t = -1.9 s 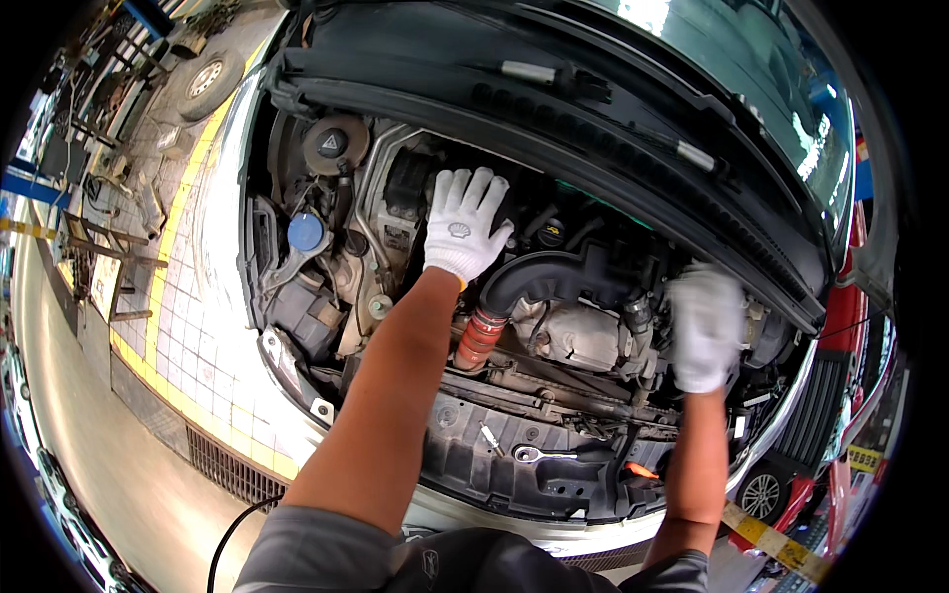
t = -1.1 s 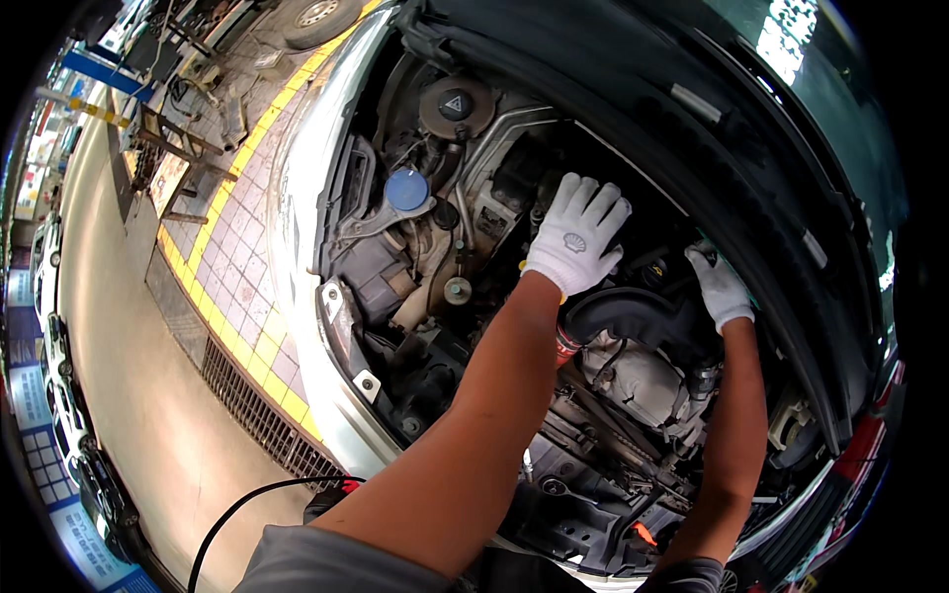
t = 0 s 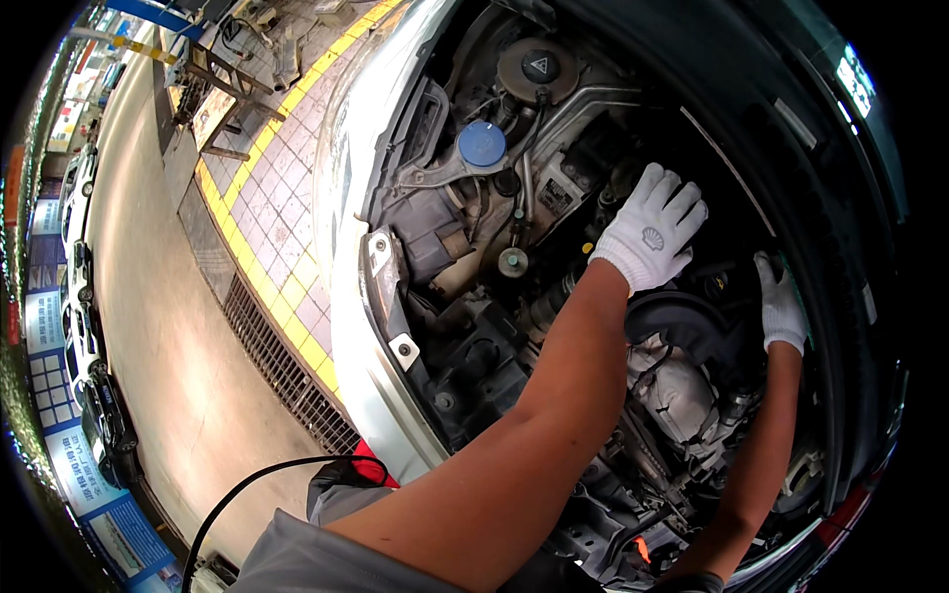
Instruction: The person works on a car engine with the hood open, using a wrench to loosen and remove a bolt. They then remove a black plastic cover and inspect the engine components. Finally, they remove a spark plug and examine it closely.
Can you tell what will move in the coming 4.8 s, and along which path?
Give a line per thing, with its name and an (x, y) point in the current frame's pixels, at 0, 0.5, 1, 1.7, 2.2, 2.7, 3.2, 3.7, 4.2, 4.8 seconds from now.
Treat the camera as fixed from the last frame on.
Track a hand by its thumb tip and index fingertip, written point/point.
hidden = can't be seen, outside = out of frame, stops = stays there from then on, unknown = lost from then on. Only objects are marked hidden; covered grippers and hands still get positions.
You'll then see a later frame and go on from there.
left hand: (690, 253)/(701, 207) (690, 255)/(703, 209) (691, 255)/(705, 211) (690, 257)/(702, 221) stops
right hand: (772, 267)/(782, 259) (766, 266)/(778, 256) (762, 270)/(780, 255) (771, 269)/(781, 258) (780, 277)/(789, 269) (781, 285)/(790, 272) (786, 286)/(798, 289) (781, 286)/(790, 289) (787, 289)/(796, 281) (791, 293)/(802, 288)

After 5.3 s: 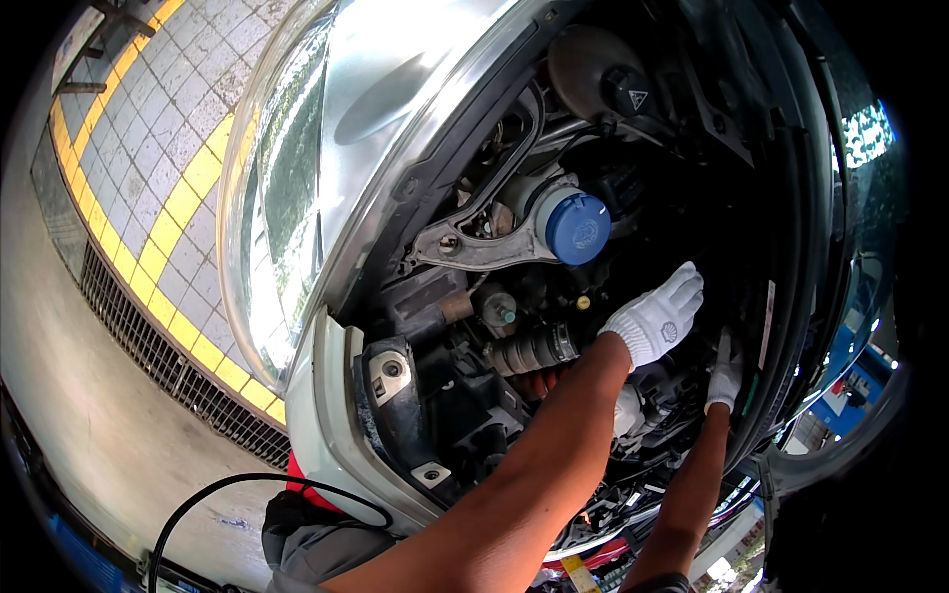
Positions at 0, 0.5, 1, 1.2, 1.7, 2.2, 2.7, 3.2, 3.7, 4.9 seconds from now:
right hand: (722, 337)/(729, 330) (723, 337)/(727, 330) (721, 343)/(727, 335) (722, 339)/(729, 330) (714, 346)/(723, 336) (704, 339)/(720, 334) (711, 324)/(721, 317) (708, 318)/(712, 308) (705, 325)/(708, 314) (709, 323)/(721, 310)

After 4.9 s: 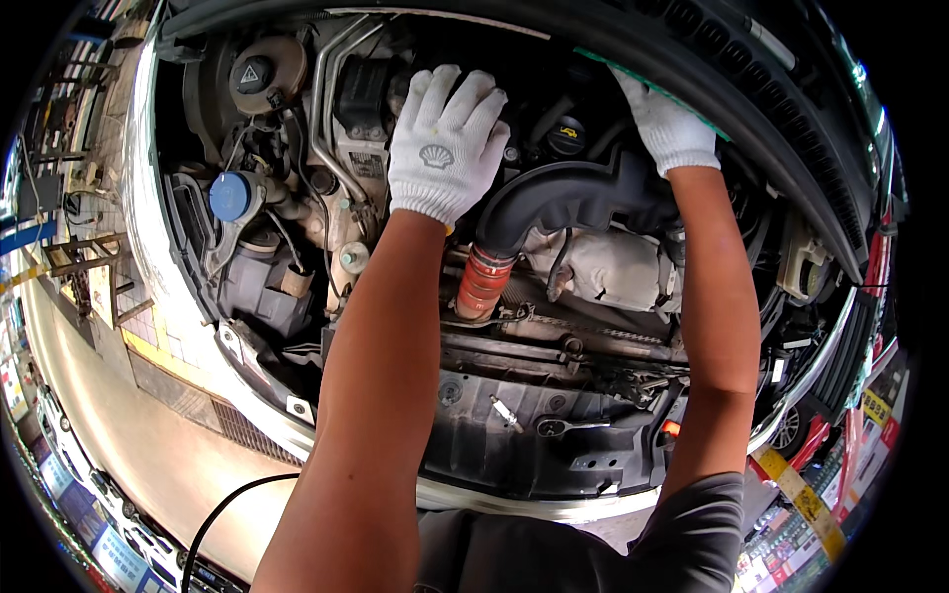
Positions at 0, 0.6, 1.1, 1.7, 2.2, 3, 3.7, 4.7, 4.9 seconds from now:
right hand: (627, 85)/(635, 62) (612, 81)/(633, 67) (614, 82)/(631, 62) (606, 80)/(622, 63) (615, 88)/(631, 75) (618, 73)/(624, 45) (610, 66)/(616, 37) (603, 61)/(628, 49) (618, 78)/(621, 55)

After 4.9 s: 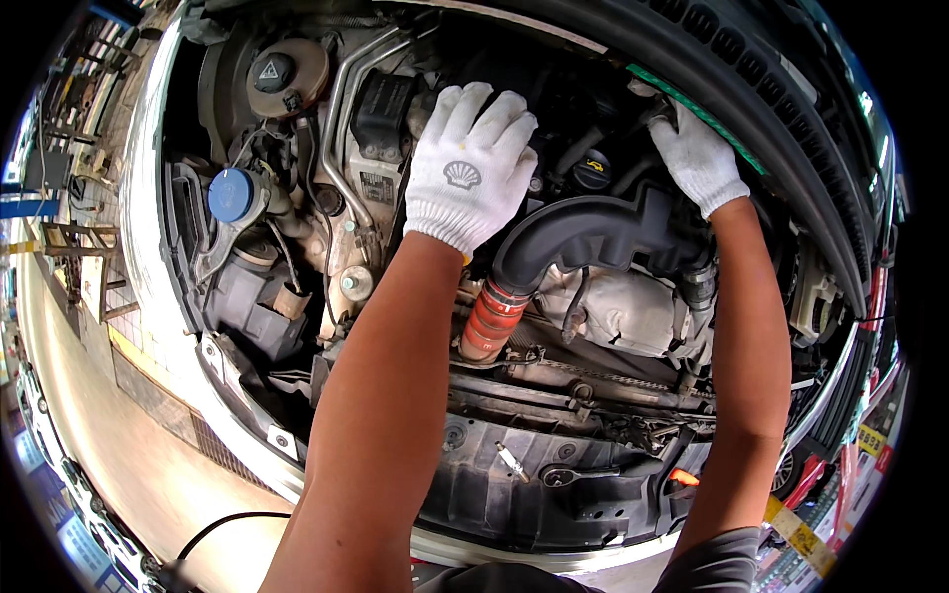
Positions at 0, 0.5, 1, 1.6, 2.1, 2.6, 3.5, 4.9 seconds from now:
left hand: (524, 147)/(526, 120) (517, 152)/(523, 121) (515, 152)/(520, 119) (517, 152)/(523, 120) (523, 153)/(524, 122) (574, 167)/(585, 141) (578, 137)/(592, 123) (576, 380)/(667, 347)
right hand: (641, 112)/(643, 89) (603, 110)/(608, 121) (619, 110)/(620, 98) (655, 114)/(649, 123) (631, 109)/(630, 114) (651, 150)/(651, 146) (649, 151)/(652, 134) (615, 508)/(629, 500)

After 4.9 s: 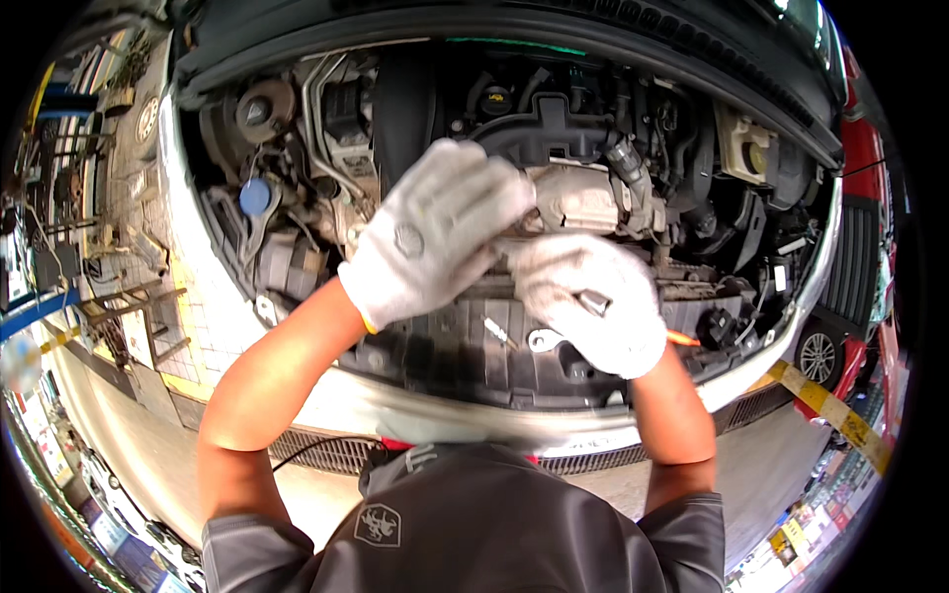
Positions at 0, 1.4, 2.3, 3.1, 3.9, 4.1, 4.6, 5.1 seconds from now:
flexible pickup tool with orange handle: hidden (675, 306) (725, 386) (735, 370) (624, 214) (630, 196) (655, 189) (704, 244)
left hand: (486, 226)/(528, 184) (477, 309)/(484, 282) (710, 382)/(707, 358) (560, 292)/(555, 249) (524, 85)/(532, 59) (493, 119)/(496, 94) (511, 166)/(502, 138) (509, 99)/(537, 114)
right hand: (530, 305)/(534, 293) (743, 311)/(751, 304) (764, 347)/(771, 333) (714, 275)/(690, 214) (579, 104)/(573, 86) (575, 78)/(569, 73) (605, 75)/(592, 67) (685, 144)/(649, 106)

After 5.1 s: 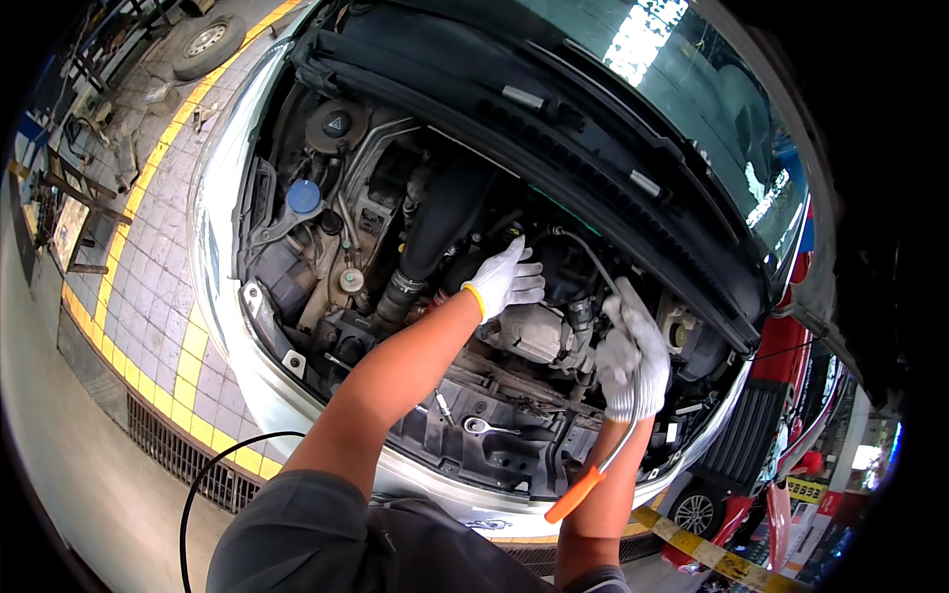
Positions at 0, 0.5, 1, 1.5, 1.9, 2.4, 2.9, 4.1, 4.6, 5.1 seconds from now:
flexible pickup tool with orange handle: (635, 371) (570, 460) (600, 494) (626, 442) (639, 455) (626, 472) (583, 590) stops
spark plug with sooty tip: hidden (517, 254) (494, 592) outside outside outside (444, 574) outside outside outside
metal spark plug socket: (571, 236) (524, 297) outside outside outside outside (442, 591) outside outside outside
left hand: (521, 237)/(529, 255) (516, 259)/(529, 246) outside/(555, 568) outside outside outside (439, 591)/(463, 585) outside outside outside
right hand: (638, 313)/(623, 283) (584, 514)/(586, 474) (619, 514)/(618, 500) (640, 448)/(639, 438) (633, 457)/(633, 441) (628, 475)/(644, 458) outside/(431, 576) outside outside outside

